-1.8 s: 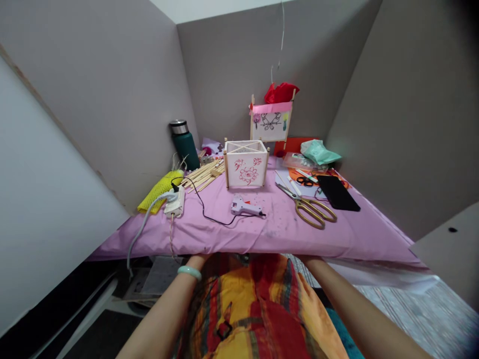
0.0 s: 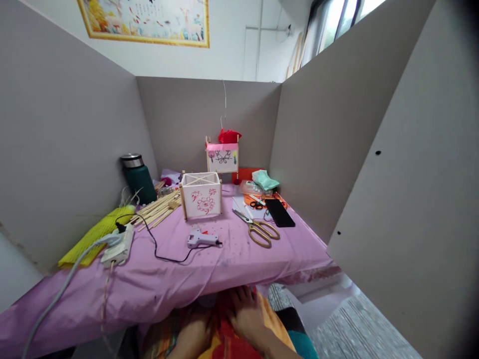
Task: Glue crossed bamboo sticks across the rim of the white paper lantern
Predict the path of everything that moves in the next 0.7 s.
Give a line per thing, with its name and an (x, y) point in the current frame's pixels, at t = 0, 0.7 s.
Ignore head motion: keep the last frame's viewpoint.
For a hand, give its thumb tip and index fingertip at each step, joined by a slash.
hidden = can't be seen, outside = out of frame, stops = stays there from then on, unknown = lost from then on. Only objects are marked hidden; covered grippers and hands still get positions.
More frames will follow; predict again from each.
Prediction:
left hand: (212, 315)/(214, 321) (217, 322)/(219, 331)
right hand: (228, 312)/(228, 291) (234, 309)/(232, 304)

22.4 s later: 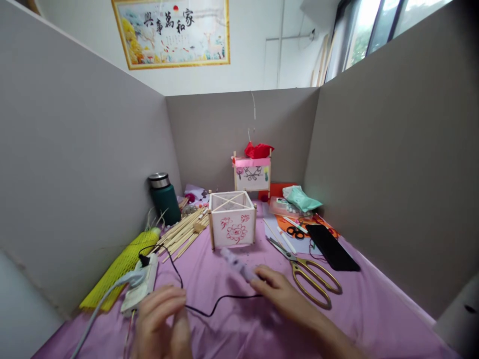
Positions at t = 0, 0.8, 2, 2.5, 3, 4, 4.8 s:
lavender hot glue gun: (239, 265) (298, 252) hidden hidden hidden (286, 267) (286, 266)
thin bamboo stick: (230, 201) (230, 201) (229, 199) (229, 196) (230, 161) (224, 263) (226, 264)
left hand: (176, 310)/(179, 303) (254, 334)/(261, 338) (227, 204)/(233, 200) (226, 204)/(234, 197) (232, 168)/(235, 164) (218, 272)/(223, 269) (218, 273)/(223, 269)
right hand: (249, 279)/(247, 287) (284, 249)/(272, 240) unknown

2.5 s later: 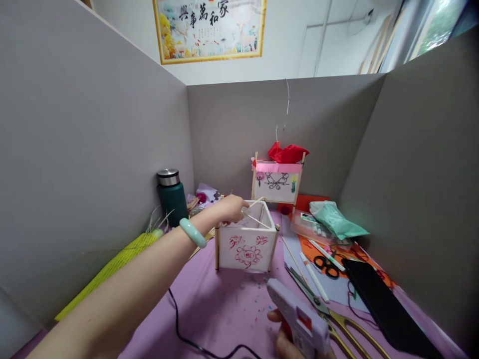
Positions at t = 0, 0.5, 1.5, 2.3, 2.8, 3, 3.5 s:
thin bamboo stick: (244, 208) (251, 166) (226, 317) (229, 318) (230, 320) (230, 325) (228, 319)
left hand: (240, 217)/(250, 209) (253, 176)/(257, 170) (215, 331)/(224, 322) (215, 331)/(224, 321) (219, 334)/(228, 324) (220, 337)/(230, 326) (214, 332)/(223, 318)

